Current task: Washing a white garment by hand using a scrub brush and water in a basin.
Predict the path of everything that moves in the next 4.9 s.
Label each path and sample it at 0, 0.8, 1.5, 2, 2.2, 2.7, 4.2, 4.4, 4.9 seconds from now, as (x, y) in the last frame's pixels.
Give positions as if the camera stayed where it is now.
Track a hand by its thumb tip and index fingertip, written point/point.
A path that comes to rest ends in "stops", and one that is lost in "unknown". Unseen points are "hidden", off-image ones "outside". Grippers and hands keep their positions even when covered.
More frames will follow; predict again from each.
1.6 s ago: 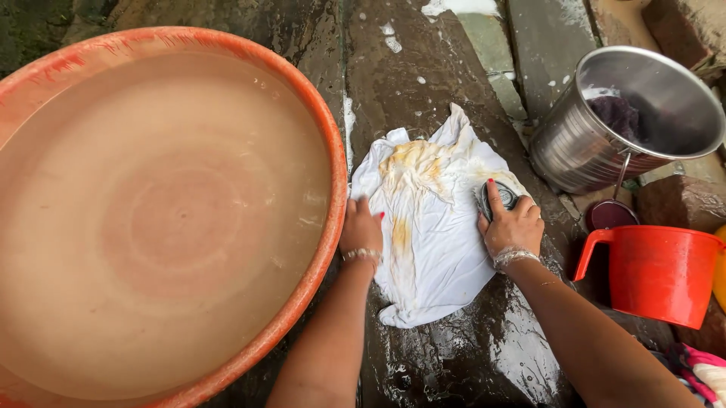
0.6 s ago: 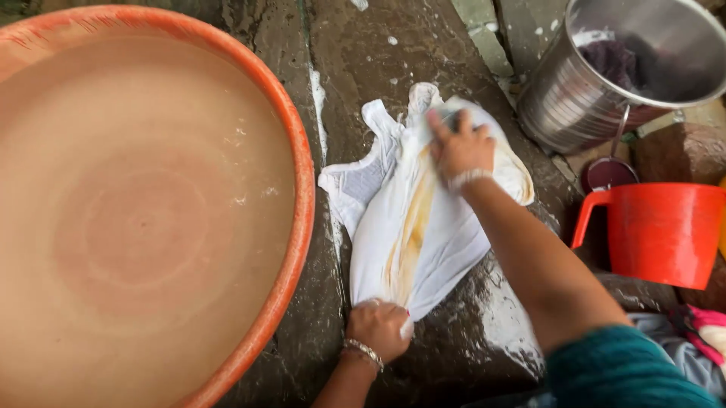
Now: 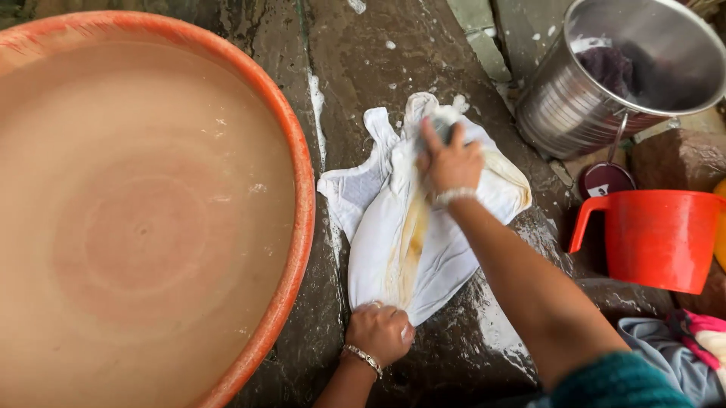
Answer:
white stained garment: (414, 215) (419, 200) (409, 213) (408, 207) (420, 190) (418, 193) (420, 212) (418, 211) (417, 238)
grey oval scrub brush: (440, 134) (409, 242) (444, 129) (415, 95) (368, 256) (395, 223) (611, 351) stops
left hand: (408, 324)/(400, 326) (405, 321)/(400, 324) (403, 319)/(396, 323) (404, 317)/(399, 311) (406, 316)/(403, 312) (407, 315)/(401, 315) (406, 233)/(402, 232) (403, 231)/(400, 231) (416, 299)/(405, 272)
right hand: (420, 157)/(425, 121) (423, 269)/(373, 241) (426, 151)/(423, 118) (407, 121)/(388, 90) (376, 271)/(349, 247) (398, 232)/(365, 211) (484, 300)/(481, 280) (488, 300)/(484, 281) (482, 299)/(471, 283)

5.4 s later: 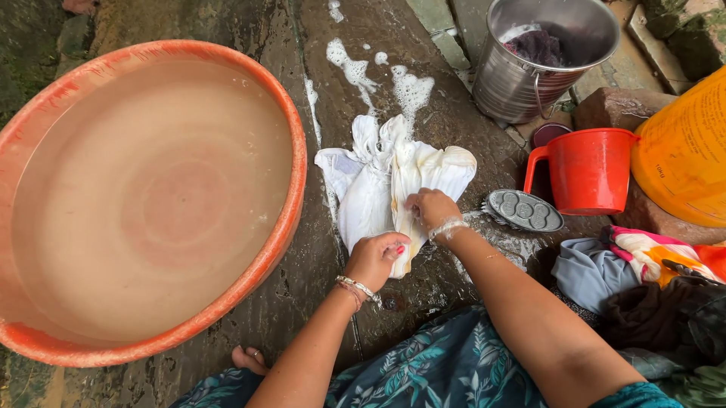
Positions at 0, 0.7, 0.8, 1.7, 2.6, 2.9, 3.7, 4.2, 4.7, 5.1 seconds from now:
white stained garment: (391, 190) (389, 182) (386, 179) (401, 193) (387, 186) (376, 184) (386, 196) (378, 134) (398, 129) (407, 153)
left hand: (398, 251)/(406, 242) (387, 203)/(379, 199) (422, 218)/(408, 202) (367, 191)/(372, 166) (383, 215)/(375, 197) (379, 211)/(369, 192) (376, 252)/(370, 243) (334, 157)/(334, 146) (358, 221)/(359, 212) (380, 263)/(385, 248)
right hand: (420, 212)/(409, 207) (452, 153)/(451, 152) (448, 154)/(437, 154) (521, 136)/(512, 135) (438, 160)/(436, 159) (408, 174)/(405, 165) (454, 186)/(453, 191) (424, 78)/(412, 87) (480, 151)/(471, 143) (480, 190)/(482, 173)

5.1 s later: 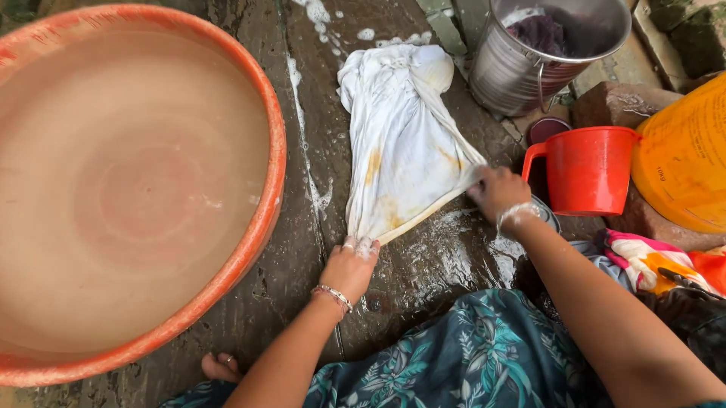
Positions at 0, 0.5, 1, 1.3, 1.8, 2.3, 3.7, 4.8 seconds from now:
white stained garment: (403, 142) (401, 127) (401, 133) (397, 129) (398, 126) (401, 120) (405, 120) (397, 130)
grey oval scrub brush: (540, 215) (375, 175) (376, 187) (431, 109) (399, 122) (366, 135) (255, 65) (286, 133)
left hand: (367, 260)/(374, 244) (376, 259)/(381, 234) (380, 256)/(383, 234) (381, 258)/(384, 237) (380, 258)/(383, 238) (383, 257)/(386, 238) (386, 258)/(390, 240) (383, 264)/(391, 245)
right hand: (478, 187)/(481, 169) (402, 214)/(403, 186) (424, 216)/(404, 195) (443, 139)/(451, 100) (420, 158)/(422, 141) (405, 174)/(402, 152) (324, 107)/(314, 86) (356, 190)/(349, 180)

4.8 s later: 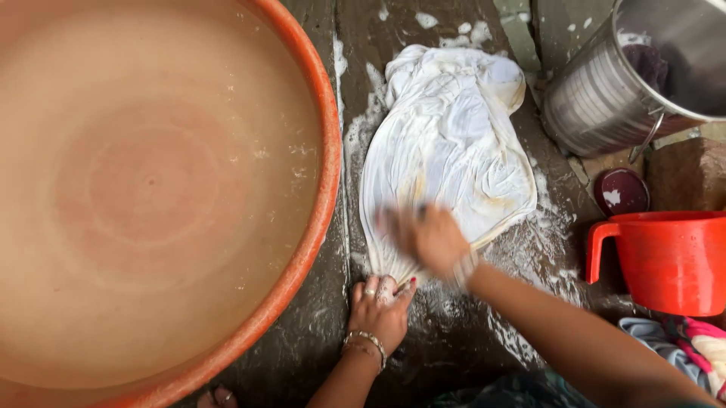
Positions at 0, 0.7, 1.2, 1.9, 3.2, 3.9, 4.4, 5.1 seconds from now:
white stained garment: (448, 159) (443, 176) (433, 174) (430, 185) (417, 189) (415, 227) (410, 225) (397, 221)
grey oval scrub brush: (408, 223) (538, 178) (526, 179) (408, 279) (489, 187) (415, 211) (402, 208) (415, 132)
left hand: (401, 307)/(414, 286) (403, 312)/(416, 292) (409, 302)/(407, 268) (397, 315)/(379, 318) (393, 321)/(384, 314) (401, 322)/(401, 307) (397, 327)/(393, 313) (401, 334)/(399, 311)
right hand: (394, 222)/(387, 208) (499, 195)/(504, 185) (499, 184)/(507, 156) (412, 276)/(399, 257) (468, 197)/(494, 183) (399, 222)/(390, 190) (384, 222)/(382, 192) (398, 150)/(397, 116)

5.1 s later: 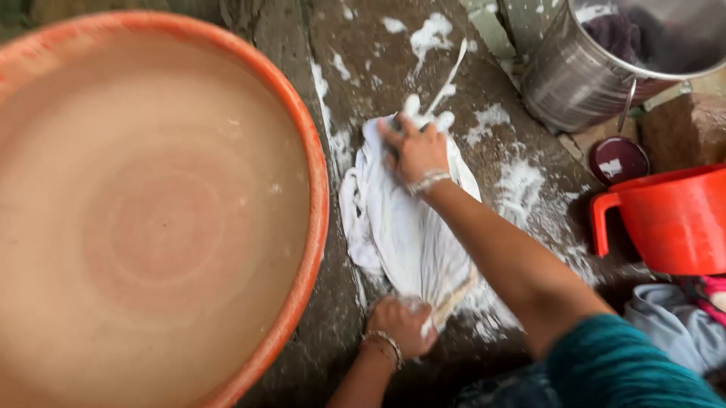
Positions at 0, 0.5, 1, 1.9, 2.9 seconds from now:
white stained garment: (406, 221) (408, 224) (402, 211) (415, 230) (523, 334)
grey oval scrub brush: (403, 134) (395, 138) (439, 126) (590, 269) outside
left hand: (433, 330)/(427, 308) (431, 329)/(423, 310) (425, 330)/(421, 311) (393, 228)/(366, 204) (342, 317)/(355, 306)
right hand: (390, 154)/(382, 123) (388, 160)/(377, 133) (419, 148)/(410, 121) (524, 248)/(530, 218) outside

